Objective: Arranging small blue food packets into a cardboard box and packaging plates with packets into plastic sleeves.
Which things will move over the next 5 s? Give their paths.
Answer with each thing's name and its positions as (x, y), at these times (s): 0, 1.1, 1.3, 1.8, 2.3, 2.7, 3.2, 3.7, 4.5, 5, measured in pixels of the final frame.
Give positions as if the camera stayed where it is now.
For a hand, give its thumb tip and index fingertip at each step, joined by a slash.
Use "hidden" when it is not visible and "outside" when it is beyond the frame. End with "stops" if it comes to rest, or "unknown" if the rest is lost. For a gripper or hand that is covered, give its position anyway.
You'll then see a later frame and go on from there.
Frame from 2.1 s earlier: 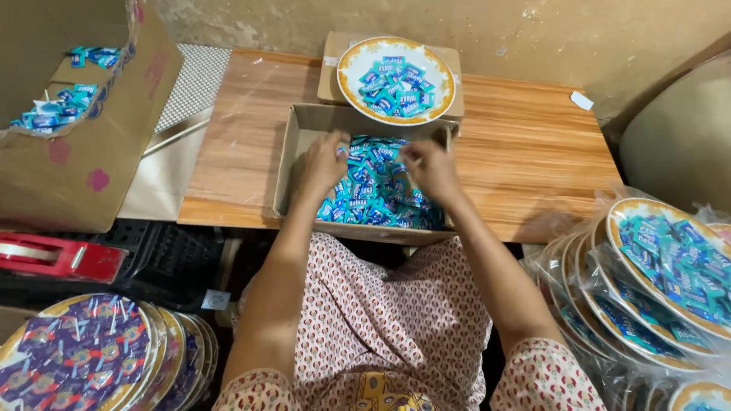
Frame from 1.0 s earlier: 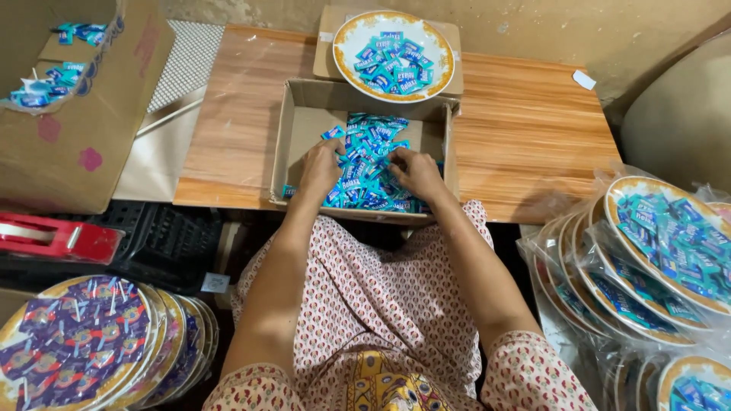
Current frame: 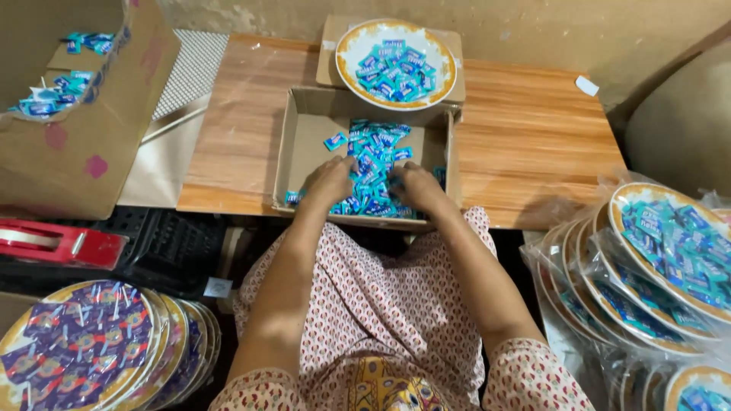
left hand: (352, 185)/(357, 173) (340, 162)/(343, 155) (344, 159)/(355, 155) (360, 110)/(362, 96) (354, 187)/(361, 177) (351, 170)/(358, 167) (364, 114)/(377, 105) (352, 192)/(348, 175) (353, 172)/(352, 176) (352, 173)/(352, 176)
right hand: (393, 191)/(390, 176) (393, 166)/(394, 161) (395, 174)/(389, 169) (423, 123)/(423, 122) (390, 192)/(389, 178) (390, 171)/(393, 166) (416, 120)/(415, 112) (391, 205)/(389, 183) (397, 159)/(391, 153) (397, 167)/(394, 159)

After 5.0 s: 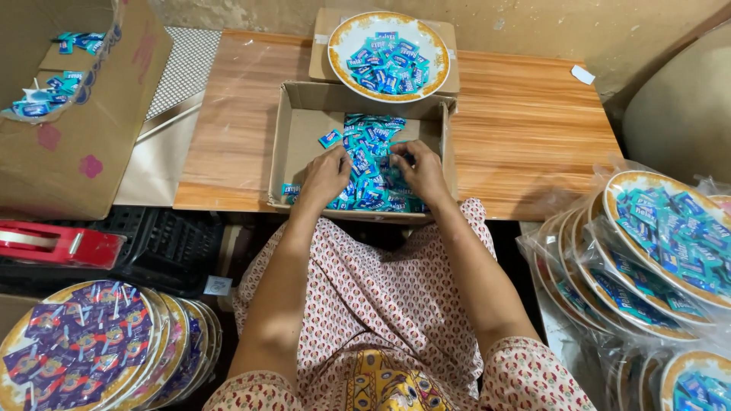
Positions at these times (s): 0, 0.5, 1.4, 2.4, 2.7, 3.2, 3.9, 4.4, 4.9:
small bunch of blue candy packets: hidden hidden hidden hidden hidden hidden (341, 151) (351, 108) hidden
small bunch of blue candy packets: hidden hidden hidden hidden hidden hidden (393, 153) (397, 118) hidden
left hand: (349, 164)/(349, 167) (359, 55)/(363, 55) (353, 129)/(360, 125) (355, 139)/(361, 135) (355, 139)/(360, 137) (357, 168)/(339, 155) (346, 154)/(344, 152) (343, 105)/(347, 98) (362, 165)/(360, 151)
right hand: (394, 158)/(391, 149) (408, 63)/(402, 56) (376, 68)/(375, 62) (359, 56)/(372, 42) (375, 54)/(380, 43) (384, 179)/(393, 164) (390, 152)/(388, 147) (396, 129)/(389, 123) (385, 181)/(386, 160)

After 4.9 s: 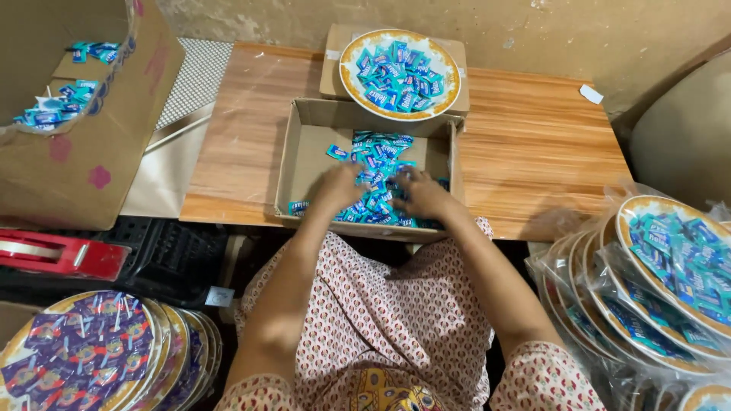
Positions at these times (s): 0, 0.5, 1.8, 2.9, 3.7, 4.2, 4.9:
small bunch of blue candy packets: hidden hidden hidden hidden (354, 179) (360, 144) hidden
small bunch of blue candy packets: hidden hidden hidden hidden (401, 172) (422, 151) hidden
left hand: (368, 187)/(366, 172) (356, 181)/(360, 178) (364, 202)/(365, 189) (362, 102)/(372, 79) (356, 182)/(358, 180) (367, 146)/(372, 142) (357, 156)/(364, 150)
right hand: (391, 203)/(392, 181) (397, 179)/(398, 177) (396, 200)/(391, 185) (437, 106)/(428, 93) (396, 180)/(394, 161) (412, 164)/(404, 143) (386, 93)/(385, 90)

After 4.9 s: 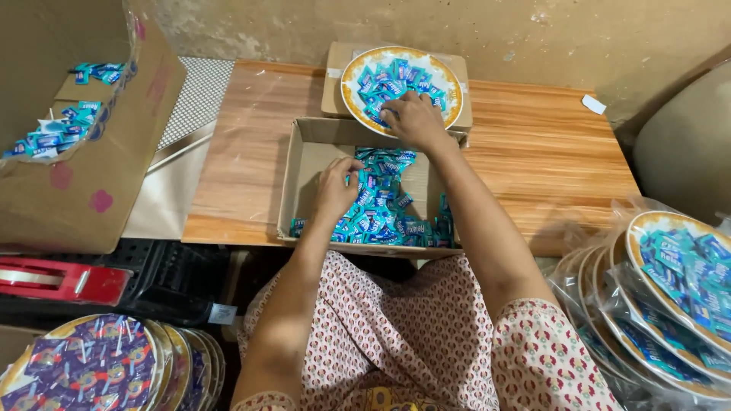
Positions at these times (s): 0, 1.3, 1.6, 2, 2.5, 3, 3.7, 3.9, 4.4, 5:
left hand: (356, 174)/(363, 169) (357, 184)/(363, 179) (357, 187)/(362, 181) (351, 217)/(339, 196) (359, 173)/(365, 170) (358, 182)/(366, 175) (342, 183)/(338, 157) (350, 209)/(351, 193) (353, 188)/(363, 174) (358, 99)/(369, 63)
right hand: (384, 112)/(383, 108) (368, 89)/(382, 73) (398, 105)/(391, 91) (409, 235)/(410, 212) (404, 171)/(398, 165) (407, 176)/(398, 166) (413, 170)/(406, 158) (401, 210)/(400, 192) (398, 180)/(397, 173) (445, 95)/(436, 71)

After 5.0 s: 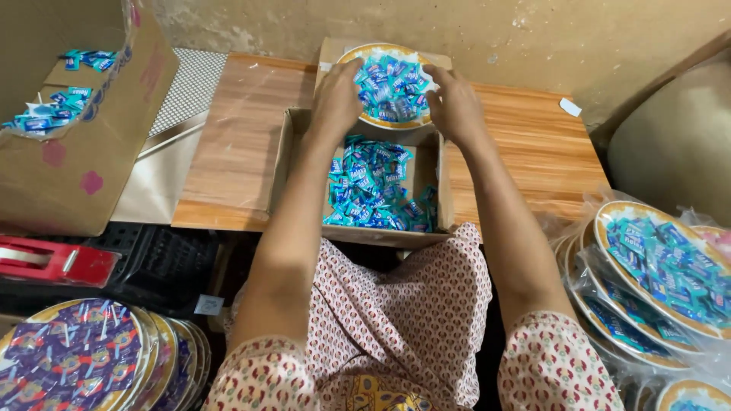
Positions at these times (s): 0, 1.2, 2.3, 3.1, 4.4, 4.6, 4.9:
left hand: (349, 92)/(360, 59) (339, 178)/(348, 174) (332, 122)/(336, 111) (333, 180)/(343, 175) (354, 75)/(361, 62) (351, 69)/(355, 61) (352, 64)/(355, 60)
right hand: (432, 92)/(424, 69) (390, 170)/(384, 161) (399, 145)/(393, 142) (391, 164)/(383, 151) (390, 84)/(384, 71) stops

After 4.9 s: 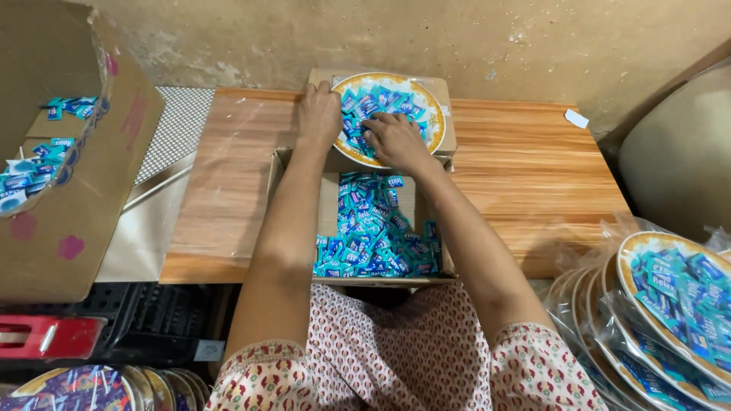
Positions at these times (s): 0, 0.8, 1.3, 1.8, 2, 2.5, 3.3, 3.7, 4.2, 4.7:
small bunch of blue candy packets: hidden hidden hidden hidden (331, 219) (314, 214) hidden hidden hidden hidden
small bunch of blue candy packets: hidden hidden hidden hidden (378, 219) (395, 216) hidden hidden hidden hidden
left hand: (331, 109)/(334, 105) (335, 106)/(337, 103) (335, 253)/(333, 224) (339, 238)/(340, 226) (342, 227)/(332, 214) (319, 222)/(321, 211) (330, 242)/(335, 220) (335, 229)/(335, 220) (324, 214)/(327, 213) (330, 142)/(339, 121)
right hand: (366, 132)/(361, 123) (352, 131)/(350, 112) (390, 214)/(380, 209) (378, 221)/(378, 219) (374, 218)/(379, 217) (389, 221)/(383, 211) (386, 238)/(381, 216) (388, 215)/(378, 209) (382, 214)/(378, 207) (408, 149)/(399, 149)

